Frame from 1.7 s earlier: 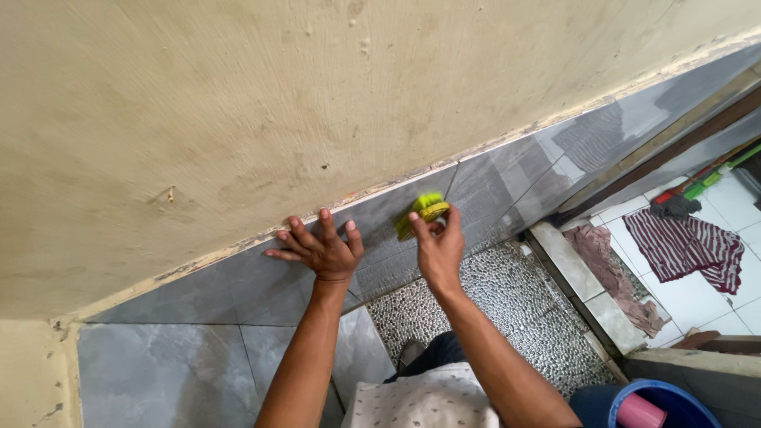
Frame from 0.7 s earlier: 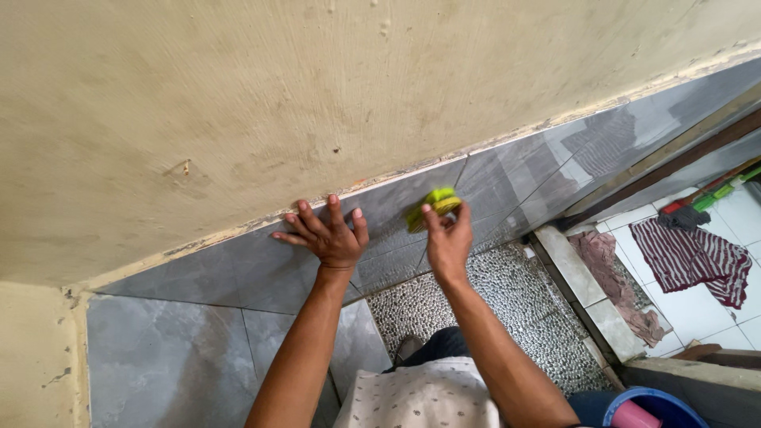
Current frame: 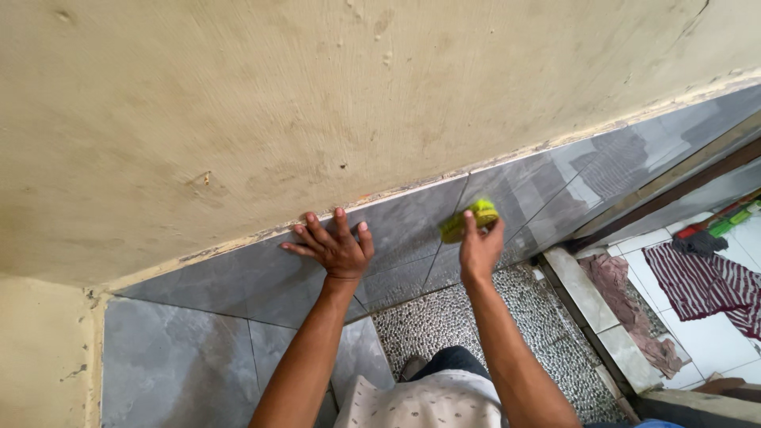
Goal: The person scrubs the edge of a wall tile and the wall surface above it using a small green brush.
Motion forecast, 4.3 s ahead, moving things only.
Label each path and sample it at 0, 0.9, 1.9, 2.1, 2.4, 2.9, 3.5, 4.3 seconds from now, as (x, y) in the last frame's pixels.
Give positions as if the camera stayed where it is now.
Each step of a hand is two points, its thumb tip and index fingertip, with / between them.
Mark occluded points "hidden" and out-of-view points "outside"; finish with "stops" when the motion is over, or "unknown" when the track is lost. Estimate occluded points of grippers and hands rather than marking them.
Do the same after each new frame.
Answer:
small green scrub brush: (470, 221) (463, 213) (462, 214) (436, 233) (466, 214) (464, 208) (461, 219) (407, 238)
left hand: (362, 224)/(336, 207) (362, 225)/(336, 209) (367, 226)/(336, 210) (368, 226)/(337, 210) (369, 229)/(336, 212) (371, 232)/(336, 213) (292, 250)/(250, 232) (295, 249)/(258, 232)
right hand: (468, 213)/(489, 210) (464, 209)/(480, 203) (468, 205)/(484, 201) (433, 224)/(453, 221) (468, 205)/(485, 201) (468, 198)/(482, 194) (461, 209)/(474, 207) (408, 234)/(424, 227)

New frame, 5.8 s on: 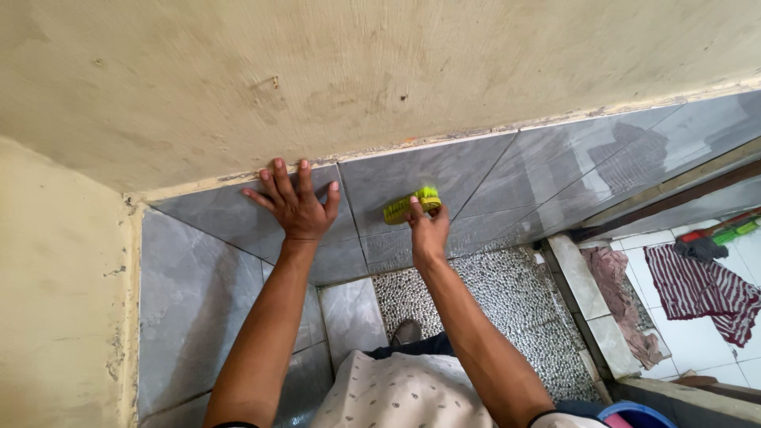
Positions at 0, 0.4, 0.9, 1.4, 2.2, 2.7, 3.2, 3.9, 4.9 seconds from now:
small green scrub brush: (413, 206) (421, 211) (415, 215) (406, 221) (421, 216) (414, 220) (409, 211) (386, 206) (387, 182)
right hand: (415, 199)/(424, 199) (424, 203)/(434, 201) (418, 206)/(429, 205) (409, 212)/(415, 210) (427, 213)/(431, 211) (420, 217)/(421, 214) (417, 209)/(419, 207) (388, 199)/(399, 196) (370, 187)/(400, 172)

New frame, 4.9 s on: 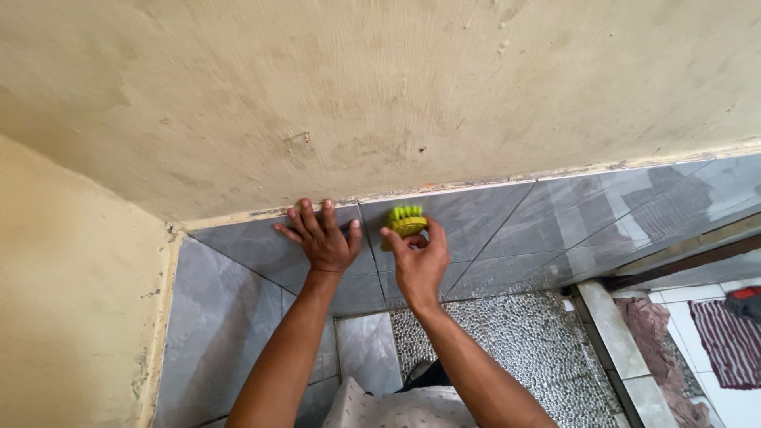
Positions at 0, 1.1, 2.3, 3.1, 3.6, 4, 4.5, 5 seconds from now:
small green scrub brush: (404, 225) (403, 215) (488, 224) (512, 201) (529, 204) (527, 205) (563, 193) (579, 194)
right hand: (388, 229)/(417, 215) (387, 218)/(421, 202) (480, 215)/(500, 214) (507, 199)/(526, 196) (530, 198)/(546, 197) (530, 199)/(546, 196) (567, 184)/(581, 183) (586, 185)/(601, 182)

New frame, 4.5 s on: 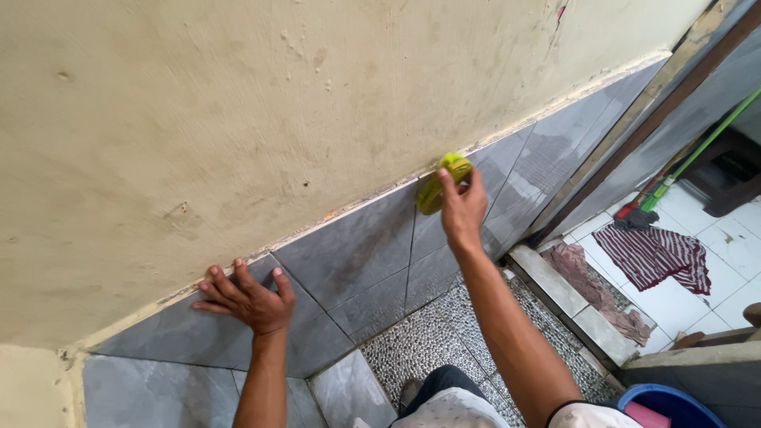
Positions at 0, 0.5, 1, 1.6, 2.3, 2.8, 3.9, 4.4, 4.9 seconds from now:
small green scrub brush: (444, 182) (455, 178) (463, 173) (433, 205) (349, 246) (336, 247) (266, 277) (263, 279) (221, 314)
left hand: (274, 269)/(236, 257) (280, 267)/(237, 258) (279, 267)/(237, 257) (279, 267)/(237, 258) (336, 285)/(307, 265) (343, 281)/(325, 252) (289, 275)/(240, 295) (286, 270)/(242, 295) (242, 301)/(197, 331)
right hand: (442, 174)/(454, 169) (456, 170)/(468, 164) (466, 161)/(475, 159) (432, 194)/(447, 191) (343, 248)/(364, 235) (331, 251)/(343, 246) (449, 147)/(473, 104) (451, 140)/(473, 98) (448, 140)/(475, 105)

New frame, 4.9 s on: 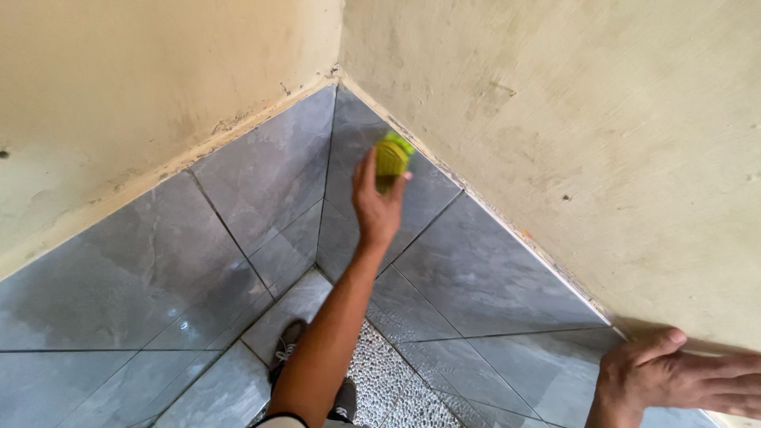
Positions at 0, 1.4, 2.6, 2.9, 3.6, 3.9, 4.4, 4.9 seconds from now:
small green scrub brush: (391, 160) (408, 213) (385, 207) (395, 244) (356, 182) (370, 174) (380, 156) (393, 174)
left hand: (407, 174)/(372, 147) (416, 229)/(392, 201) (400, 220)/(371, 200) (405, 245)/(380, 230) (366, 191)/(342, 175) (383, 184)/(355, 161) (396, 171)/(364, 142) (409, 187)/(378, 159)
right hand: (678, 339)/(757, 364) (443, 223)/(444, 179) (433, 216)/(439, 185) (433, 209)/(439, 183) (429, 209)/(436, 185) (432, 206)/(439, 183) (438, 212)/(444, 189) (440, 210)/(445, 190)

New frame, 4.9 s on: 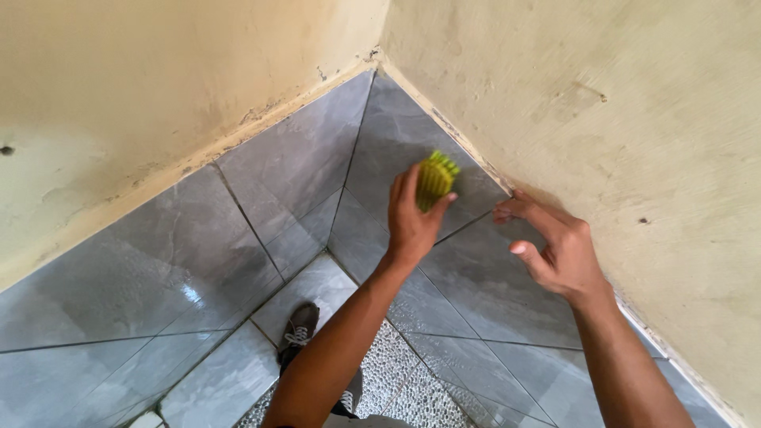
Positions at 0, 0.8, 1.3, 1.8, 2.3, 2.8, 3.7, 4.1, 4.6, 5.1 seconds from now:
small green scrub brush: (435, 181) (401, 179) (424, 203) (440, 257) (392, 269) (228, 238) (311, 176) (332, 153) (328, 158) (311, 177)
left hand: (452, 196)/(420, 163) (417, 177)/(387, 161) (442, 207)/(411, 184) (449, 267)/(425, 238) (390, 292)/(400, 266) (127, 296)/(41, 264) (124, 246)/(56, 235) stops
right hand: (505, 240)/(504, 210) (510, 241)/(508, 213) (515, 242)/(514, 213) (451, 273)/(466, 242) (390, 278)/(397, 254) (215, 245)/(260, 208) (310, 169)/(331, 160) (331, 142)/(350, 132) (327, 150)/(344, 143) (304, 170)/(327, 158)

